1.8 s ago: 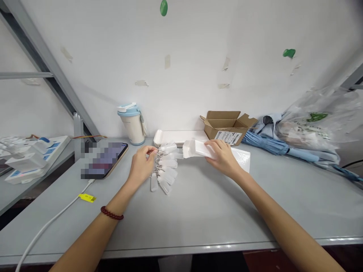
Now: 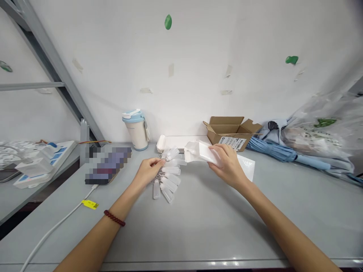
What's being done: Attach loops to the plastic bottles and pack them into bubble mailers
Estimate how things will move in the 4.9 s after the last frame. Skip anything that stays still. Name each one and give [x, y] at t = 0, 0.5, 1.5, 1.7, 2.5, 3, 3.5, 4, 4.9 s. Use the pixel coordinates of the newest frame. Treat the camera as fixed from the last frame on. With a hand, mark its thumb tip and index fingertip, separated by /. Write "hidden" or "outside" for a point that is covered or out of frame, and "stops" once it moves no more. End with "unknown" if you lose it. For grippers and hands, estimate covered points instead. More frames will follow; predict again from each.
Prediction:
left hand: [167, 160]/[166, 165] [162, 156]/[163, 159] [160, 158]/[160, 157] [162, 157]/[162, 157] [167, 156]/[166, 157] [163, 155]/[166, 153] [160, 160]/[160, 162] [166, 157]/[167, 159] [170, 156]/[170, 164]
right hand: [210, 161]/[207, 148] [209, 162]/[206, 150] [210, 163]/[205, 152] [209, 164]/[204, 153] [209, 166]/[202, 155] [207, 166]/[201, 154] [212, 159]/[210, 149] [211, 159]/[209, 149] [210, 162]/[206, 152]

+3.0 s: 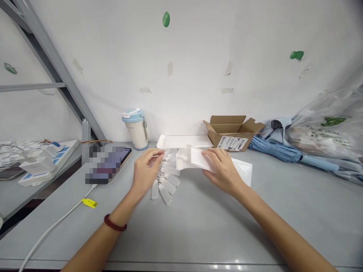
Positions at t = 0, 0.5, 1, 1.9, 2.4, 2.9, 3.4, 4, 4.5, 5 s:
white bubble mailer: [214, 163] [223, 159] [222, 159] [221, 162] [226, 159] [228, 158] [220, 157] [228, 163] [217, 165] [222, 163]
small translucent bottle with loop: hidden [184, 166] [184, 166] [184, 166] [184, 166] [184, 166] [184, 166] [184, 166] [191, 167] [195, 153]
left hand: [162, 156]/[164, 153] [159, 160]/[159, 162] [165, 157]/[167, 159] [169, 156]/[169, 164] [172, 156]/[175, 158] [177, 160]/[176, 162] [174, 159]/[174, 163] [176, 162]/[177, 165] [187, 170]/[186, 167] [192, 155]/[191, 156]
right hand: [206, 167]/[200, 155] [212, 159]/[210, 149] [211, 160]/[208, 149] [209, 163]/[206, 153] [213, 160]/[210, 151] [215, 159]/[212, 149] [220, 162]/[212, 152] [232, 165]/[224, 154] [222, 167]/[213, 158] [217, 168]/[210, 161]

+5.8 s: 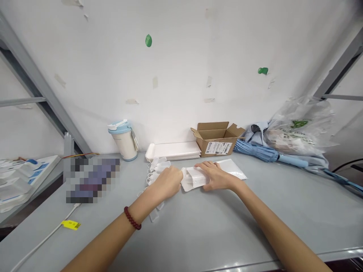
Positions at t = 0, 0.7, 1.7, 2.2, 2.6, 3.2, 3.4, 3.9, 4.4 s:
white bubble mailer: [214, 173] [218, 174] [216, 172] [201, 174] [199, 170] [204, 166] [206, 165] [214, 162] [239, 177]
left hand: [176, 181]/[176, 187] [182, 180]/[184, 186] [186, 169]/[191, 166] [190, 176]/[187, 176] [189, 166]/[187, 169] [184, 167]/[183, 159] [185, 166]/[185, 165] [192, 166]/[199, 155] [212, 178]/[209, 181]
right hand: [204, 188]/[194, 170] [201, 186]/[194, 169] [200, 176]/[194, 164] [190, 179]/[185, 161] [196, 170]/[190, 157] [200, 165]/[193, 167] [204, 163]/[196, 166] [210, 158]/[203, 165] [204, 156]/[203, 162]

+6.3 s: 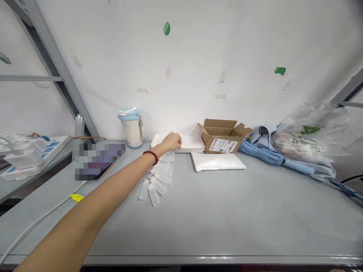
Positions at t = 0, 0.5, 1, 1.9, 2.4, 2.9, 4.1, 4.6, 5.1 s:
white bubble mailer: [181, 141] [180, 141] [180, 140] [188, 146] [185, 153] [197, 173] [206, 170] [208, 173] [208, 170]
small translucent bottle with loop: hidden hidden hidden hidden hidden hidden hidden [144, 145] [167, 156]
left hand: [180, 149]/[180, 147] [182, 149]/[180, 149] [181, 147]/[180, 148] [185, 156]/[185, 161] [158, 151]/[158, 147] [178, 174]/[172, 181] [156, 150]/[163, 151] [147, 146]/[140, 140] [168, 158]/[160, 156]

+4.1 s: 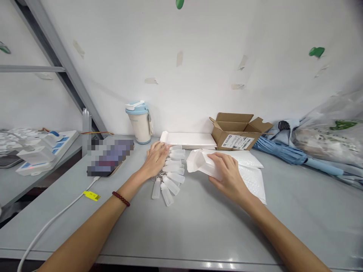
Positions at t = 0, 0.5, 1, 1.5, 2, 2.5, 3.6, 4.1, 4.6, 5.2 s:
white bubble mailer: [227, 172] [228, 175] [227, 174] [228, 175] [232, 167] [228, 172] [225, 177] [224, 179] [216, 182] [214, 160]
small translucent bottle with loop: hidden [155, 142] [181, 155] hidden hidden hidden hidden hidden hidden hidden
small translucent bottle with loop: hidden hidden hidden hidden [171, 166] [170, 147] hidden hidden hidden hidden
left hand: [167, 146]/[174, 147] [159, 143]/[150, 136] [183, 157]/[173, 154] [187, 169]/[194, 170] [172, 172]/[180, 163] [170, 151]/[169, 140] [187, 169]/[190, 172] [183, 166]/[187, 164] [194, 178]/[186, 179] [166, 177]/[164, 173]
right hand: [213, 174]/[207, 157] [212, 176]/[206, 158] [213, 177]/[206, 158] [213, 175]/[208, 157] [219, 166]/[219, 150] [212, 175]/[210, 157] [210, 179]/[204, 162] [209, 181]/[201, 165] [206, 190]/[197, 168] [220, 168]/[217, 152]

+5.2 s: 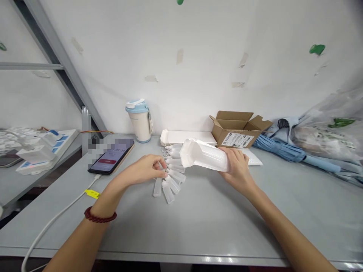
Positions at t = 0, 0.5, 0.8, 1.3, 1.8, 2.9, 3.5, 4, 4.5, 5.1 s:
white bubble mailer: [214, 158] [214, 160] [216, 160] [210, 166] [207, 165] [213, 178] [246, 182] [246, 187] [249, 182] [247, 180]
left hand: [168, 175]/[166, 171] [167, 165]/[167, 168] [165, 151]/[164, 154] [181, 164]/[181, 162] [180, 161]/[177, 156] [191, 166]/[186, 176] [206, 186]/[205, 197] [211, 203]/[215, 188] [223, 195]/[223, 190] [224, 201]/[225, 192]
right hand: [220, 166]/[217, 150] [221, 167]/[215, 152] [223, 167]/[216, 152] [218, 174]/[210, 156] [216, 174]/[209, 157] [209, 177]/[195, 167] [216, 176]/[211, 179] [211, 169]/[214, 176] [213, 168]/[217, 171] [218, 160]/[221, 153]

